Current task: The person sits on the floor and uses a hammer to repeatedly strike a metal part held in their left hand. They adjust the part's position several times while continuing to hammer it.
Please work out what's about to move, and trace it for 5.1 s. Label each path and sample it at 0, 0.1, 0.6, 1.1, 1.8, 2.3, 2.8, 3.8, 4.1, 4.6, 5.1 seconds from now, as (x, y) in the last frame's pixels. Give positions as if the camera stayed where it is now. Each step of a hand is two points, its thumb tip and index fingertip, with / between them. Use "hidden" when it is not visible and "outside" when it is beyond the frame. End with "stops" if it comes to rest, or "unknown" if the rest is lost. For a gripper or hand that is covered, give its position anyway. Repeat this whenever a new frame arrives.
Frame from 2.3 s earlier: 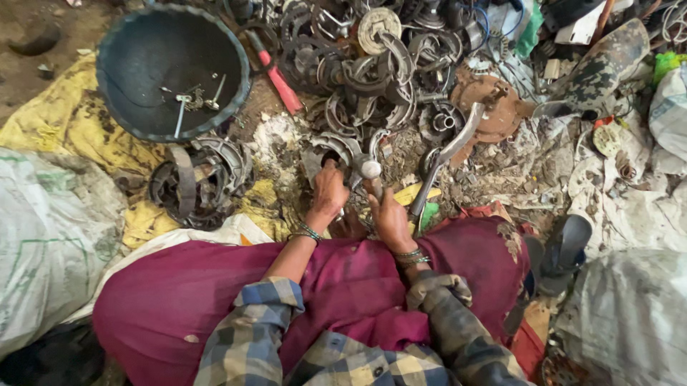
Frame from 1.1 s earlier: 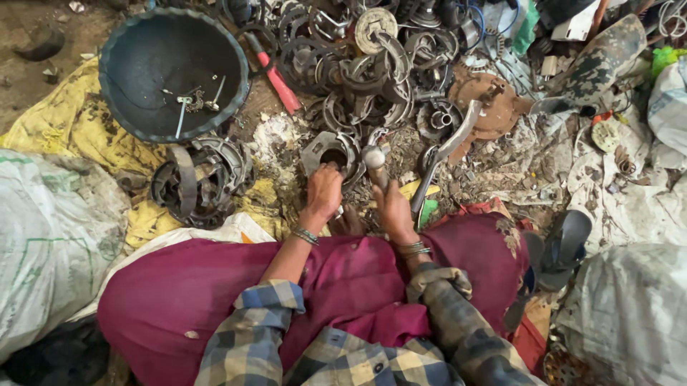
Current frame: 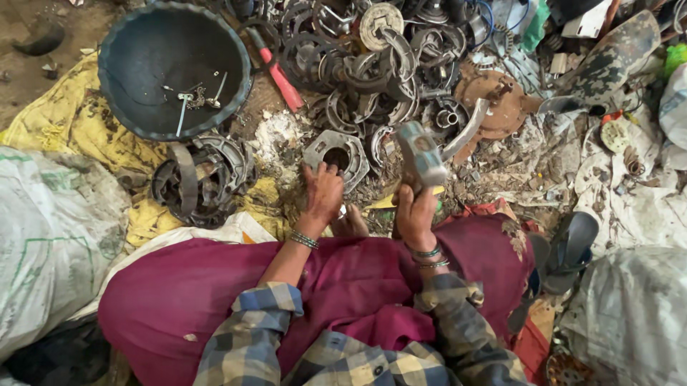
wooden-handled hammer: (420, 163) (415, 166) (431, 165) (397, 166) (457, 176) (456, 195) stops
long curved billhook blade: (458, 140) (458, 140) (458, 140) (458, 140) (458, 140) (458, 142) (458, 144) (523, 131) (352, 155) (348, 152) (380, 127)
curved metal brake shoe: (348, 148) (347, 148) (347, 145) (346, 149) (346, 157) (342, 164) (340, 164) (338, 164) (336, 168) (339, 167) (342, 167)
left hand: (336, 183)/(337, 182) (337, 185)/(337, 184) (334, 190)/(335, 187) (335, 186)/(336, 184) (343, 180)/(338, 162) (329, 162)/(329, 156) (323, 175)/(329, 155) (323, 175)/(328, 157) (322, 172)/(326, 158) (329, 167)/(330, 168) (329, 168)/(326, 174)
right hand: (406, 188)/(406, 185) (399, 186)/(392, 191) (412, 185)/(411, 179) (390, 180)/(395, 186) (442, 170)/(443, 177) (418, 178)/(440, 172) (431, 167)/(425, 172) (413, 204)/(412, 193) (366, 204)/(379, 198) (369, 200)/(380, 195) (385, 194)/(393, 189)

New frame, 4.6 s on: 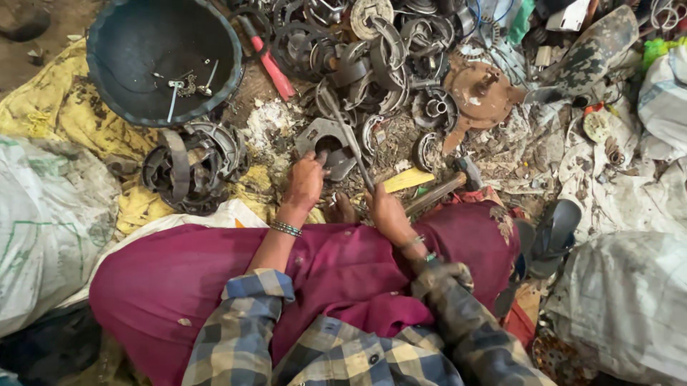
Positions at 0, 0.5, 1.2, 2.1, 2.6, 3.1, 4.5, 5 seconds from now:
long curved billhook blade: (349, 136) (383, 113) (354, 125) (382, 121) (396, 117) (376, 127) (347, 125) (358, 120)
right hand: (364, 190)/(375, 185) (380, 184)/(388, 180) (370, 191)/(381, 186) (379, 189)/(382, 182) (384, 187)/(388, 180) (376, 189)/(380, 184) (372, 193)/(382, 192) (376, 188)/(387, 191)

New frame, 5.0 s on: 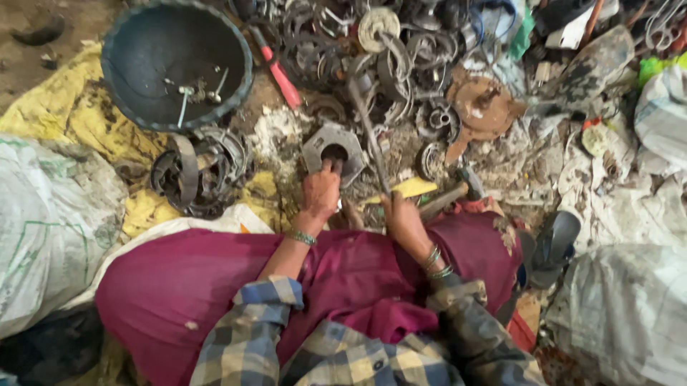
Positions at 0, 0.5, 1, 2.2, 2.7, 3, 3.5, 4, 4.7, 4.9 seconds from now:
long curved billhook blade: (367, 129) (362, 139) (358, 137) (397, 127) (386, 132) (364, 128) (353, 139) (375, 126) (388, 112) (360, 137)
right hand: (382, 196)/(393, 199) (378, 196)/(389, 195) (375, 194)/(387, 196) (394, 201)/(397, 203) (390, 198)/(390, 201) (381, 192)/(380, 200) (382, 202)/(387, 207) (388, 192)/(393, 204) (401, 199)/(403, 203) (382, 199)/(385, 205)

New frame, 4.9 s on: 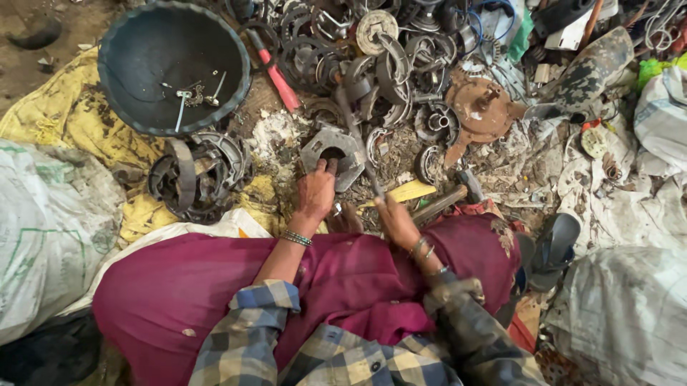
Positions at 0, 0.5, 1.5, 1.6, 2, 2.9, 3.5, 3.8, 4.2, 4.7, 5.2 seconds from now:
long curved billhook blade: (356, 137) (368, 150) (373, 150) (374, 149) (373, 150) (378, 127) (380, 130) (408, 120) (366, 131) (366, 132) (375, 130)
curved metal brake shoe: (343, 164) (345, 171) (330, 161) (335, 162) (327, 152) (342, 155) (349, 153) (349, 153) stops
left hand: (328, 176)/(330, 162) (346, 187)/(338, 155) (326, 156)/(325, 147) (332, 157)/(333, 150) (328, 155)/(328, 152) (339, 157)/(340, 157) (344, 154)/(342, 156) (346, 155)/(341, 158) (329, 170)/(335, 151) (348, 156)/(342, 151) (345, 161)/(343, 150)
right hand: (378, 199)/(381, 205) (378, 201)/(380, 211) (379, 203)/(383, 208) (379, 202)/(382, 208) (378, 202)/(384, 203) (385, 207)/(392, 197) (386, 202)/(392, 202) (401, 211)/(403, 212) (382, 207)/(389, 202) (374, 206)/(382, 195) (378, 199)/(390, 192)

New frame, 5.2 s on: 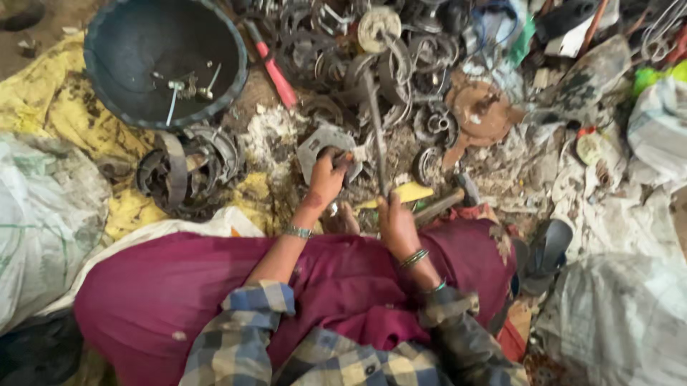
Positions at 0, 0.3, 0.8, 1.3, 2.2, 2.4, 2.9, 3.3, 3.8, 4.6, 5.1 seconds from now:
long curved billhook blade: (377, 129) (397, 126) (406, 125) (421, 124) (456, 119) (373, 136) (415, 137) (479, 134) (503, 134) (365, 144) (364, 144)
right hand: (378, 198)/(390, 191) (392, 200)/(395, 198) (395, 199)/(398, 198) (401, 204)/(401, 198) (413, 202)/(413, 190) (380, 200)/(387, 199) (394, 206)/(395, 206) (417, 212)/(416, 205) (422, 212)/(419, 207) (377, 200)/(384, 201) (376, 199)/(386, 200)

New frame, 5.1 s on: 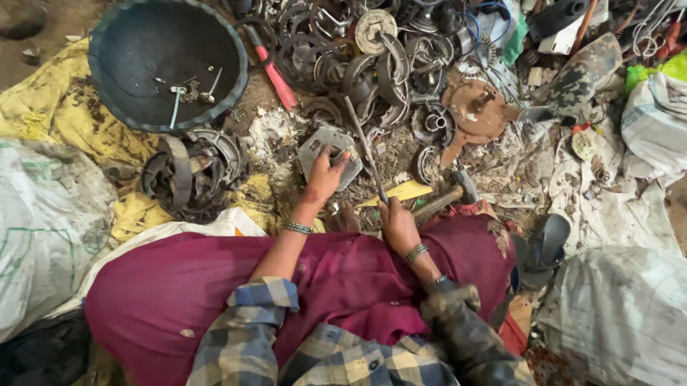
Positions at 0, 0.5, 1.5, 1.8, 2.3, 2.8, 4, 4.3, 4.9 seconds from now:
long curved billhook blade: (365, 146) (372, 140) (407, 134) (414, 119) (392, 122) (376, 133) (403, 120) (390, 132) (366, 139)
left hand: (345, 155)/(338, 153) (345, 154)/(337, 152) (340, 155)/(334, 152) (346, 161)/(338, 157) (340, 156)/(338, 154) (329, 169)/(338, 151) (347, 166)/(342, 155) (354, 178)/(346, 167) (351, 190)/(346, 182)
right hand: (377, 200)/(387, 201) (382, 197)/(389, 201) (396, 201)/(396, 201) (404, 203)/(406, 203) (396, 201)/(402, 201) (384, 199)/(395, 190) (389, 195)/(390, 205) (380, 194)/(386, 195) (373, 199)/(383, 198)

